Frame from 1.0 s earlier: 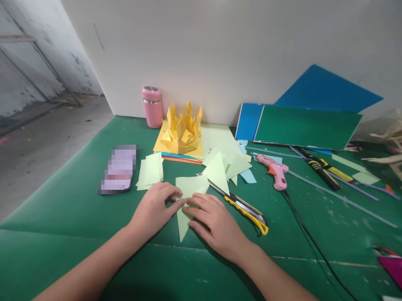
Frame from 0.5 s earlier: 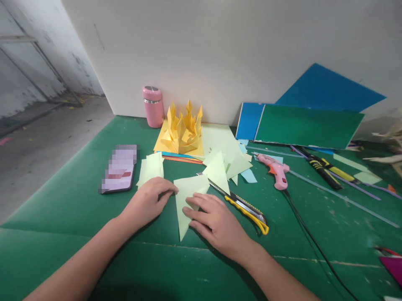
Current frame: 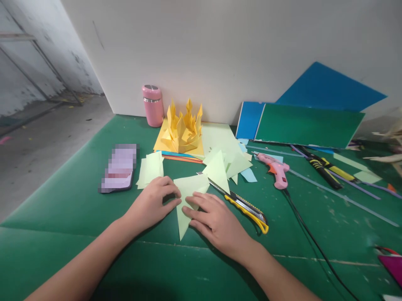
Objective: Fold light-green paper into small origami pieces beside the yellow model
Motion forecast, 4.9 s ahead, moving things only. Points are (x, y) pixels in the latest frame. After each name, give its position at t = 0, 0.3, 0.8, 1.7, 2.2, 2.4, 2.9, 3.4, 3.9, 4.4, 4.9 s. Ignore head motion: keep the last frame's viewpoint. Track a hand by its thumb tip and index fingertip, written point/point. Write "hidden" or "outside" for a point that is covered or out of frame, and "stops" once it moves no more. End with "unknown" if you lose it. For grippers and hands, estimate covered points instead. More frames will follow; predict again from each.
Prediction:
light-green paper sheet: (188, 198) (188, 198) (189, 197) (188, 197) (188, 196) (188, 197) (188, 196) (188, 198) (189, 198) (190, 198) (187, 208)
left hand: (179, 196)/(180, 199) (179, 203)/(180, 201) (179, 202)/(180, 202) (179, 202)/(180, 202) (178, 202)/(181, 201) (179, 203)/(180, 201) (179, 202)/(180, 201) (178, 202)/(183, 200) (178, 201)/(183, 200) (176, 202)/(184, 190) (182, 208)/(188, 186)

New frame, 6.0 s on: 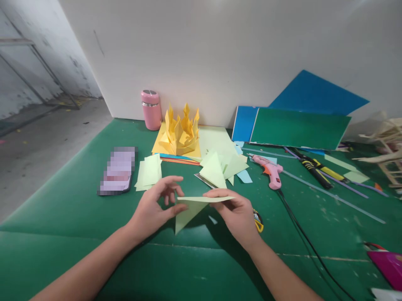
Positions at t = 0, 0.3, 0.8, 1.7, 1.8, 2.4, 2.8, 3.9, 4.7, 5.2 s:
light-green paper sheet: (193, 207) (190, 211) (187, 216) (188, 214) (186, 212) (184, 205) (186, 204) (187, 203) (186, 203) (186, 200)
left hand: (183, 200)/(183, 182) (169, 190)/(177, 201) (173, 202)/(179, 211) (186, 213)/(194, 196) (185, 213)/(186, 191) (177, 192)/(186, 195) (183, 203)/(190, 199) (184, 204)/(192, 207) (185, 205)/(192, 207) (181, 204)/(191, 209)
right hand: (210, 198)/(207, 199) (207, 205)/(200, 210) (207, 222)/(194, 215) (206, 217)/(203, 222) (204, 217)/(202, 221) (201, 204)/(199, 208) (201, 201)/(202, 205) (205, 205)/(198, 200) (204, 209)/(204, 218) (179, 212)/(181, 224)

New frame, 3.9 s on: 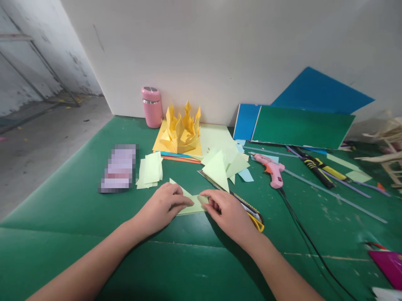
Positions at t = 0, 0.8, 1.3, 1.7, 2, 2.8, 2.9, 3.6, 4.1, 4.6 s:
yellow utility knife: (249, 212) (249, 212) (249, 212) (249, 212) (235, 201) (233, 202) (232, 205) (228, 206) (227, 209) (229, 213)
right hand: (206, 203)/(199, 198) (205, 207)/(205, 216) (181, 210)/(182, 222) (203, 199)/(204, 210) (227, 199)/(234, 200) (231, 204)/(224, 201) (231, 207)/(221, 202) (223, 211)/(211, 212) (225, 212)/(212, 214) (227, 218)/(216, 220)

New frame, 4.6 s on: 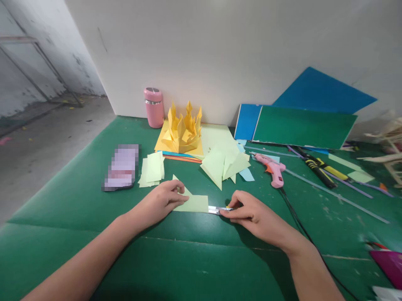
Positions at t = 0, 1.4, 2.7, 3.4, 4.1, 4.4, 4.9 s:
light-green paper sheet: (188, 200) (188, 200) (184, 196) (180, 192) (180, 198) stops
yellow utility knife: (229, 211) (222, 213) (209, 213) (237, 194) (265, 215) (255, 185) (259, 181)
left hand: (183, 199)/(189, 203) (175, 204)/(192, 205) (172, 198)/(189, 210) (185, 210)/(193, 196) (189, 212)/(189, 199) (189, 209)/(188, 200) (187, 205)/(183, 197)
right hand: (227, 216)/(216, 218) (218, 218)/(205, 217) (207, 218)/(193, 218) (234, 195)/(221, 187) (256, 197)/(254, 194) (253, 178)/(248, 171) (264, 186)/(257, 180)

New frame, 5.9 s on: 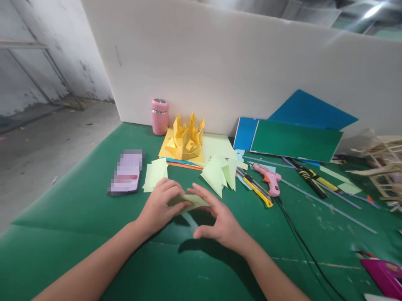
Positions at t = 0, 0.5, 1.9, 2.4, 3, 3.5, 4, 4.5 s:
light-green paper sheet: (188, 202) (194, 206) (201, 207) (202, 211) (203, 214) (188, 200) (194, 201) (195, 211)
light-green paper strip: (192, 201) (170, 177) (152, 171) stops
left hand: (190, 198)/(185, 200) (168, 175)/(168, 169) (196, 204)/(195, 183) (204, 230)/(205, 194) (197, 213)/(201, 196) (188, 193)/(191, 189) (197, 204)/(195, 195) (196, 212)/(194, 207)
right hand: (188, 234)/(190, 186) (205, 197)/(202, 192) (209, 196)/(213, 178) (208, 193)/(216, 180) (207, 195)/(215, 200) (209, 215)/(188, 207) (201, 206)/(201, 212) (201, 209)/(213, 221)

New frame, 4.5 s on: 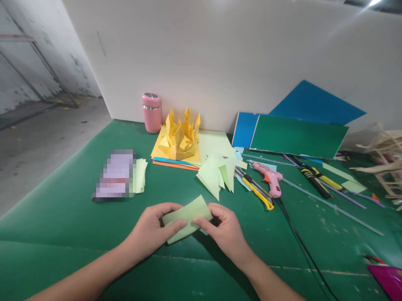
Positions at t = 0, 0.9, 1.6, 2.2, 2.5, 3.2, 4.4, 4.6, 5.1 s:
light-green paper sheet: (187, 219) (192, 216) (194, 218) (194, 218) (194, 222) (193, 225) (184, 215) stops
left hand: (188, 222)/(187, 214) (188, 216)/(180, 219) (189, 221)/(183, 220) (187, 218)/(181, 215) (185, 223)/(194, 221) (188, 225)/(196, 212) (180, 217)/(182, 219) (181, 216)/(185, 221) (180, 216)/(183, 224)
right hand: (193, 217)/(207, 230) (193, 218)/(197, 228) (194, 216)/(190, 216) (193, 216)/(191, 217) (201, 207)/(206, 220) (201, 207)/(208, 221) (195, 217)/(187, 220) (197, 216)/(188, 221) (188, 246)/(180, 256)

